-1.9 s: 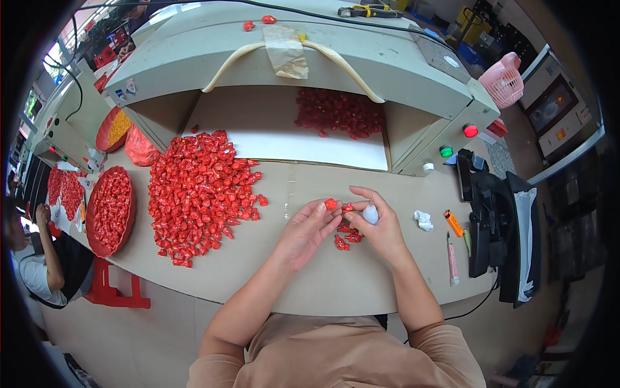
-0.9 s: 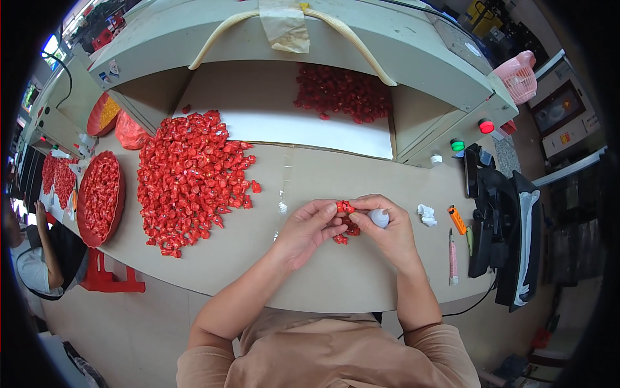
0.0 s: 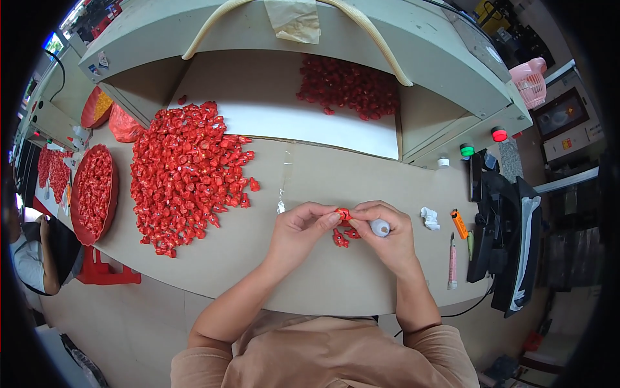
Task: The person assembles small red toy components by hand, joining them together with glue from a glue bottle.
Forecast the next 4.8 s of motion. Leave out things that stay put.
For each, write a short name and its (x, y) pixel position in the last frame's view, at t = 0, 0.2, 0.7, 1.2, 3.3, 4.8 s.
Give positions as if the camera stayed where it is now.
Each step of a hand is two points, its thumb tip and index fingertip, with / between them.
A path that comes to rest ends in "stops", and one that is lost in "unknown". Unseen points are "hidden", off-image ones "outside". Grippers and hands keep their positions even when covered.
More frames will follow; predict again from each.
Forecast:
small white glue bottle: (380, 228) (378, 227) (376, 229) (377, 228) (382, 224) (393, 210)
left hand: (333, 215)/(338, 211) (333, 217)/(337, 212) (331, 220)/(335, 213) (333, 219)/(335, 213) (337, 212)/(341, 207) (352, 194)/(353, 191)
right hand: (355, 222)/(354, 214) (353, 222)/(352, 214) (351, 223)/(350, 215) (353, 222)/(352, 214) (355, 217)/(357, 212) (365, 208)/(366, 193)

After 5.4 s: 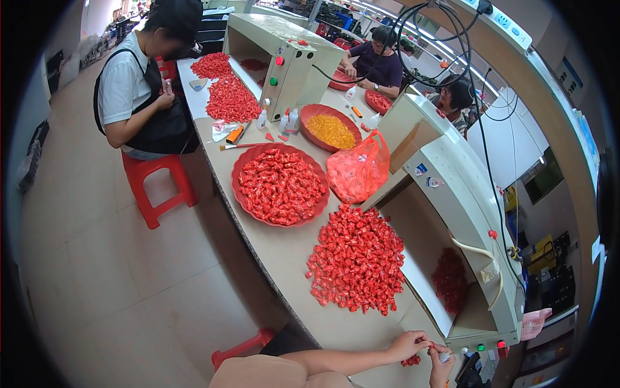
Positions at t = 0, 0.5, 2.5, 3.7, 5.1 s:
small white glue bottle: (445, 357) (442, 353) (427, 359) (429, 358) (432, 355)
left hand: (429, 343)/(426, 343) (427, 340)/(425, 340) (413, 343)/(414, 340) (416, 343)/(415, 340) (419, 343)/(420, 338)
right hand: (433, 351)/(434, 346) (431, 348)/(434, 346) (417, 350)/(422, 347) (420, 350)/(424, 346) (426, 347)/(427, 344)

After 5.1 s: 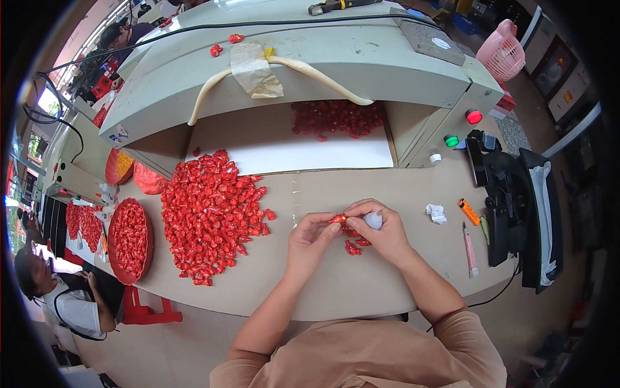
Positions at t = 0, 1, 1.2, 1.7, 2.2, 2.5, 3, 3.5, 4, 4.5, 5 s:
small white glue bottle: (373, 220) (373, 219) (373, 218) (375, 220) (380, 199) (386, 200) (383, 200) (382, 200) (381, 199) (384, 198) (389, 199)
rounded red toy piece: (337, 219) (339, 223) (339, 224) (344, 225) (337, 231) (336, 235) (334, 241) stops
small red toy piece: (343, 219) (345, 223) (345, 223) (347, 225) (343, 229) (341, 233) (338, 239) stops
left hand: (335, 226)/(334, 216) (335, 227)/(337, 216) (335, 228)/(337, 217) (336, 229)/(337, 219) (335, 237)/(334, 227) (318, 336)/(334, 316) (227, 343)/(211, 330) (275, 227)/(277, 218) outside outside outside
right hand: (351, 221)/(349, 216) (352, 225)/(350, 222) (352, 225)/(351, 222) (351, 228)/(351, 225) (360, 201)/(359, 198) (369, 201)/(368, 198) (365, 200)/(363, 197) (364, 200)/(363, 198) (363, 200)/(362, 198) (366, 198)/(365, 196) (373, 191)/(370, 191)

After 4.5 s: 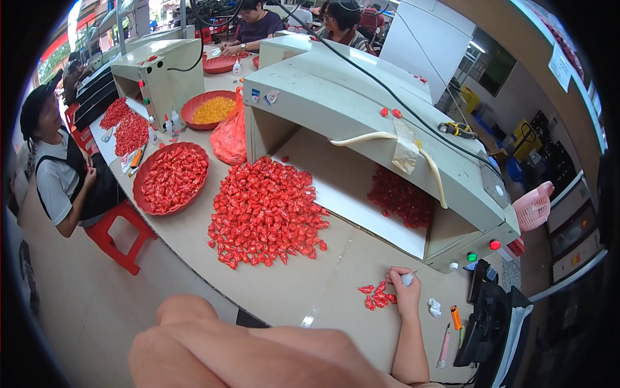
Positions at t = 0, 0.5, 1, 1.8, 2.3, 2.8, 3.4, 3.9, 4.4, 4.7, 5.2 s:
small white glue bottle: (407, 278) (409, 281) (413, 283) (390, 292) (384, 308) (400, 278) (417, 281) (408, 290) (402, 291) stops
rounded red toy piece: (323, 245) (323, 245) (323, 245) (341, 255) (352, 261) (364, 255) (373, 271) (372, 275) stops
left hand: (358, 323)/(355, 326) (249, 342)/(248, 346) (123, 320)/(124, 328) (337, 243)/(342, 235) (350, 245)/(359, 251) (360, 253)/(366, 250) (364, 266)/(373, 268) (365, 266)/(372, 274) (364, 270)/(367, 278) stops
right hand: (394, 272)/(393, 271) (401, 270)/(397, 270) (414, 270)/(406, 268) (378, 288)/(374, 284) (370, 308)/(371, 304) (386, 277)/(394, 269) (420, 280)/(413, 279) (409, 287)/(409, 286) (392, 290)/(404, 286) (388, 291)/(403, 285) unknown

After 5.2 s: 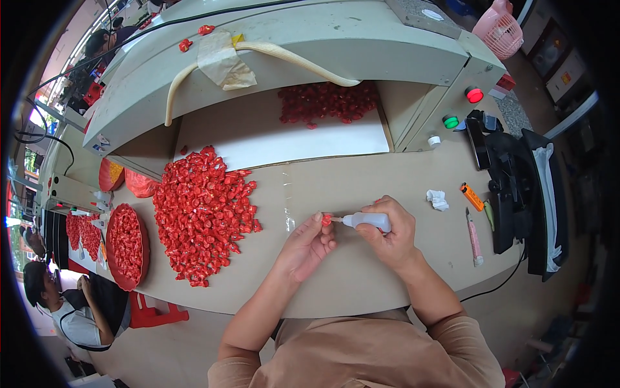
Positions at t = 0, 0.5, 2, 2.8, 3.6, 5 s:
small white glue bottle: (368, 221) (369, 221) (365, 224) (369, 170) (340, 148) (371, 214)
rounded red toy piece: (326, 219) (326, 219) hidden (310, 206) (299, 200) (331, 211)
small red toy piece: (311, 125) (311, 125) (311, 125) (311, 125) (319, 147) (336, 212)

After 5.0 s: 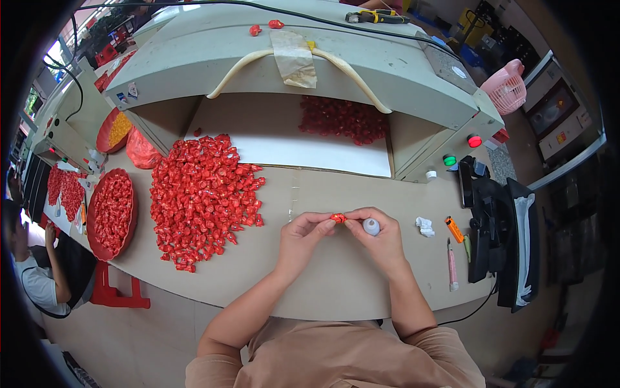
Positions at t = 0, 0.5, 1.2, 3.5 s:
right hand: (349, 223)/(349, 216) (346, 226)/(348, 218) (346, 232)/(345, 226) (344, 232)/(343, 226)

